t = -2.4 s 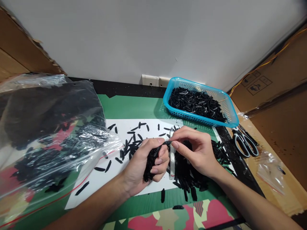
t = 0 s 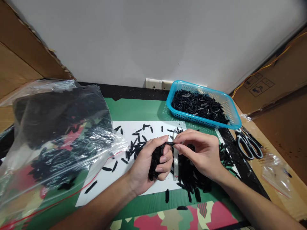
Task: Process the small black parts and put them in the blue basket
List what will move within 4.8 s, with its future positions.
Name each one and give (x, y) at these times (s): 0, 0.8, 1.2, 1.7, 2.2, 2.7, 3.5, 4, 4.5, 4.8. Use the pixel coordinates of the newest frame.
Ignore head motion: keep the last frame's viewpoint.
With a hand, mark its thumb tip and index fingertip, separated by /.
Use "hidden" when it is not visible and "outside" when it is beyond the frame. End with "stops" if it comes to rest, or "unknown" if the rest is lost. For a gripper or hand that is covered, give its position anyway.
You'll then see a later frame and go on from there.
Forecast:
left hand: (168, 135)/(163, 155) (172, 139)/(166, 156) (173, 139)/(166, 156) (179, 144)/(168, 158) (174, 139)/(165, 155) (173, 141)/(164, 158) stops
right hand: (176, 146)/(174, 146) (178, 150)/(172, 150) (178, 149)/(173, 151) (179, 148)/(172, 152) (180, 144)/(177, 144) (176, 151)/(176, 144) (176, 151)/(176, 149) (177, 150)/(177, 149) (177, 149)/(176, 146) (176, 145)/(174, 146)

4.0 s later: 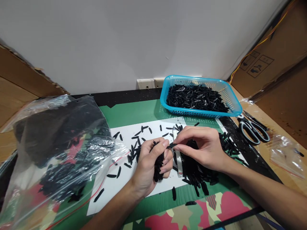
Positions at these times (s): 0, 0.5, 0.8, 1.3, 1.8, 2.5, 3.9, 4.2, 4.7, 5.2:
small black part: hidden hidden hidden hidden hidden hidden (179, 132) (182, 130) (169, 137) (169, 140)
left hand: (171, 140)/(163, 157) (170, 140)/(165, 158) (170, 140)/(164, 158) (167, 137)/(164, 156) (165, 135)/(163, 154) (163, 134)/(167, 146) (173, 140)/(167, 160) (168, 136)/(166, 158) (166, 136)/(162, 156) (167, 137)/(162, 157)
right hand: (175, 149)/(175, 147) (175, 147)/(173, 145) (174, 144)/(172, 144) (174, 142)/(171, 141) (195, 115)/(191, 114) (171, 159)/(161, 163) (179, 137)/(178, 130) (181, 130)/(184, 135) (172, 141)/(169, 136) (175, 138)/(173, 138)

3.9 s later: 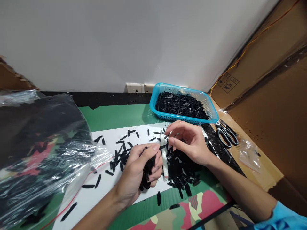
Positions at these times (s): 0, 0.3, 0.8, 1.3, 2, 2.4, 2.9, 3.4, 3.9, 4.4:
bunch of small black parts: (147, 171) (146, 168) (143, 169) (143, 172) (134, 165) (131, 166) (140, 167) (146, 168) stops
small black part: (167, 137) (170, 135) (157, 142) (158, 145) (140, 209) (140, 211) (160, 149) (158, 149) (156, 147) (158, 149)
left hand: (161, 144)/(155, 165) (157, 141)/(153, 163) (155, 141)/(149, 161) (156, 142)/(150, 162) (144, 138)/(138, 156) (141, 135)/(136, 156) (152, 138)/(147, 160) (159, 143)/(151, 165) (156, 141)/(149, 162) (157, 142)/(151, 162)
right hand: (168, 142)/(167, 135) (169, 135)/(172, 140) (160, 146)/(157, 141) (163, 143)/(162, 143) (154, 183)/(153, 183) (146, 207)/(144, 208) (162, 152)/(167, 152) (161, 149)/(163, 149) (159, 151)/(160, 148) (162, 153)/(161, 149)

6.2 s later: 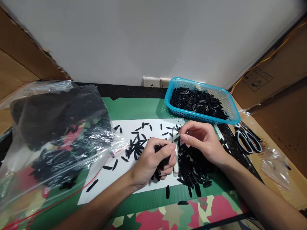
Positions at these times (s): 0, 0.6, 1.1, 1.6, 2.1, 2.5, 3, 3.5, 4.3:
small black part: (177, 139) (172, 140) (171, 141) (171, 144) (172, 146) (173, 143) (173, 145) (173, 148) (173, 150)
left hand: (179, 145)/(168, 163) (169, 135)/(164, 153) (170, 136)/(164, 153) (172, 137)/(162, 155) (172, 139)/(161, 157) (172, 138)/(163, 157) (174, 138)/(166, 158) (179, 143)/(165, 162) (176, 144)/(161, 163)
right hand: (180, 138)/(182, 139) (176, 143)/(174, 139) (175, 144)/(173, 142) (174, 152)/(172, 148) (175, 156)/(174, 152) (176, 150)/(176, 146) (176, 147)/(175, 147) (177, 150)/(173, 153) (177, 153)/(173, 159)

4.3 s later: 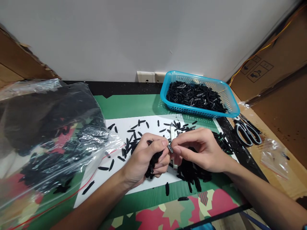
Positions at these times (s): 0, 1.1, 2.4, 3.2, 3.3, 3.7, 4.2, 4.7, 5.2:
bunch of small black parts: (153, 162) (158, 160) (155, 159) (155, 162) (156, 162) (156, 162) (153, 163) (167, 170) (157, 168)
left hand: (172, 141)/(158, 162) (178, 150)/(161, 162) (171, 142)/(158, 160) (172, 142)/(159, 162) (172, 141)/(159, 161) (174, 142)/(159, 162) (173, 142)/(160, 159) (187, 169)/(172, 170) (174, 145)/(164, 163)
right hand: (174, 151)/(170, 157) (177, 155)/(185, 165) (166, 151)/(171, 155) (172, 148)/(178, 157) (172, 148)/(178, 157) (172, 147)/(178, 158) (187, 128)/(189, 136) (165, 162)/(161, 162) (175, 136)/(177, 136)

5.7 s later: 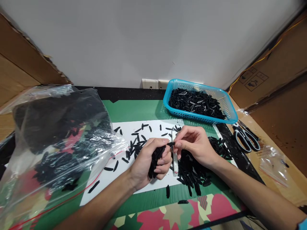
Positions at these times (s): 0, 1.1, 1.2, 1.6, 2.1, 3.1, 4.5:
small black part: hidden (164, 149) (165, 145) (168, 143) (169, 141) hidden hidden
left hand: (169, 139)/(162, 157) (165, 137)/(163, 150) (166, 136)/(162, 150) (167, 136)/(163, 153) (168, 137)/(163, 153) (164, 135)/(163, 148) (166, 135)/(165, 149)
right hand: (174, 144)/(178, 144) (165, 153)/(165, 150) (169, 149)/(167, 148) (174, 143)/(170, 144) (173, 143)/(170, 142) (165, 149)/(167, 147) (175, 139)/(173, 144)

